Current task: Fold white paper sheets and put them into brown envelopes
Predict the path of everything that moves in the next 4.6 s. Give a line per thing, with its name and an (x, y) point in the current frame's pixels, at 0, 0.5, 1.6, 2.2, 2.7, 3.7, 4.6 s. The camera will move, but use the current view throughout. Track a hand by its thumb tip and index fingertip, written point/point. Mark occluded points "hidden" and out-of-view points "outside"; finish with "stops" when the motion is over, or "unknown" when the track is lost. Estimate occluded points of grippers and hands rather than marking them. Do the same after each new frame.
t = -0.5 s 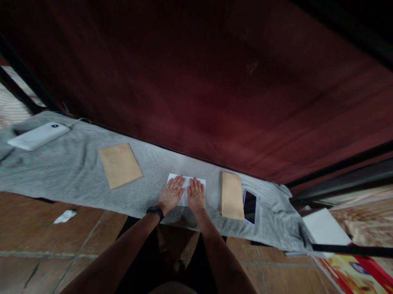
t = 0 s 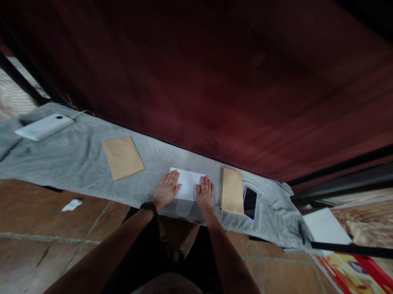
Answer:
left hand: (180, 186)/(179, 174) (178, 189)/(181, 179) (170, 193)/(170, 180) (170, 193)/(169, 182) (176, 199)/(178, 186) (179, 209)/(179, 194) (186, 200)/(190, 187)
right hand: (199, 187)/(203, 178) (201, 190)/(205, 181) (204, 195)/(206, 187) (204, 195)/(202, 197) (207, 198)/(205, 195) (194, 207)/(198, 195) (191, 195)/(192, 185)

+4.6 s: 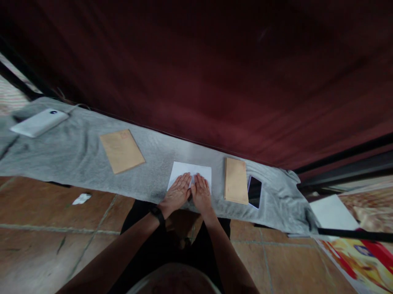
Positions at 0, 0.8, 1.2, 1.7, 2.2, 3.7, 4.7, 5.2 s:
left hand: (188, 190)/(192, 178) (186, 186)/(186, 173) (188, 180)/(192, 170) (180, 176)/(179, 165) (189, 177)/(191, 168) unknown
right hand: (193, 186)/(194, 176) (202, 183)/(205, 174) (190, 178)/(192, 170) (201, 177)/(205, 169) (193, 174)/(194, 167) (194, 189)/(200, 177) (207, 188)/(208, 179) (189, 192)/(189, 179)

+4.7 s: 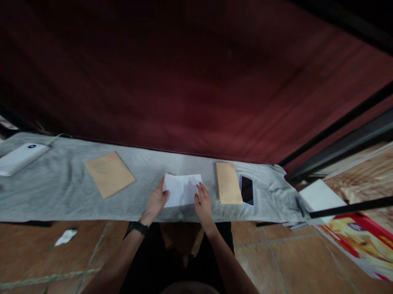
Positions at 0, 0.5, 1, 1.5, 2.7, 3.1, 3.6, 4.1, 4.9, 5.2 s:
left hand: (166, 192)/(165, 180) (190, 201)/(187, 188) (172, 200)/(167, 187) (182, 194)/(183, 183) (177, 190)/(174, 178) (177, 190)/(174, 179) (187, 190)/(187, 180) (175, 195)/(172, 183) (171, 210)/(170, 196) (169, 211)/(167, 197)
right hand: (201, 196)/(201, 186) (184, 203)/(182, 190) (195, 199)/(196, 189) (188, 192)/(188, 183) (193, 185)/(196, 177) (182, 188)/(183, 179) (191, 188)/(193, 179) (195, 189)/(197, 179) (193, 207)/(194, 195) (201, 202)/(203, 193)

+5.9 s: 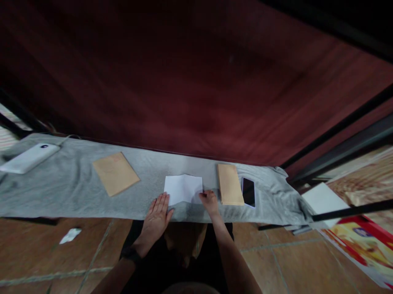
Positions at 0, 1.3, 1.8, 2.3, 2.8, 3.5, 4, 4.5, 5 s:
folded white paper sheet: (183, 189) (182, 198) (183, 191) (184, 188) stops
left hand: (172, 210)/(170, 196) (174, 226)/(179, 209) (171, 197)/(171, 201) (171, 188)/(171, 190) (172, 185)/(170, 187) (172, 184)/(170, 185) (171, 184)/(169, 185) (190, 192)/(187, 182) (176, 193)/(174, 182)
right hand: (202, 194)/(202, 195) (198, 216)/(190, 213) (197, 198)/(196, 200) (196, 191)/(198, 190) (196, 187)/(198, 185) (185, 191)/(186, 183) (184, 193)/(185, 183) (185, 196)/(185, 183) (197, 193)/(198, 183)

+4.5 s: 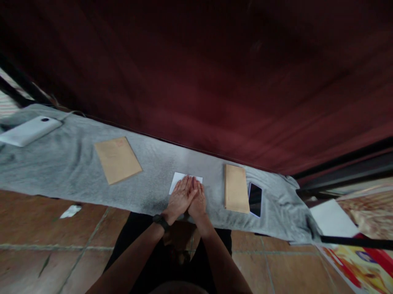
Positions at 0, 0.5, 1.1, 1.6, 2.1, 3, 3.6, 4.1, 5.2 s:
left hand: (195, 192)/(192, 180) (179, 191)/(178, 178) (177, 192)/(176, 179) (201, 197)/(203, 186) (181, 191)/(181, 178) (184, 192)/(185, 180) (186, 199)/(186, 185) (184, 200)/(187, 188) (197, 194)/(200, 184)
right hand: (188, 194)/(189, 181) (202, 193)/(204, 182) (189, 201)/(193, 189) (197, 205)/(198, 192) (196, 200)/(198, 189) (198, 191)/(201, 181) (198, 192)/(201, 181) (186, 205)/(187, 193) (194, 207)/(197, 195)

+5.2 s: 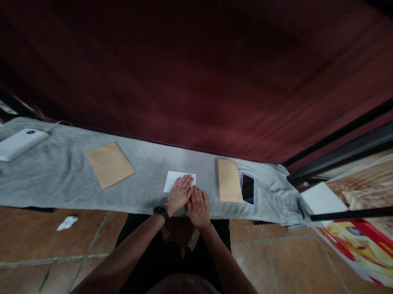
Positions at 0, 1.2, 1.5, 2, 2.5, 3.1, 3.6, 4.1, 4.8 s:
left hand: (191, 189)/(193, 179) (176, 178)/(174, 173) (176, 189)/(172, 178) (168, 186)/(167, 173) (184, 196)/(183, 183) (176, 207)/(172, 191) (175, 208)/(176, 194) (174, 207)/(176, 194) (180, 200)/(179, 186)

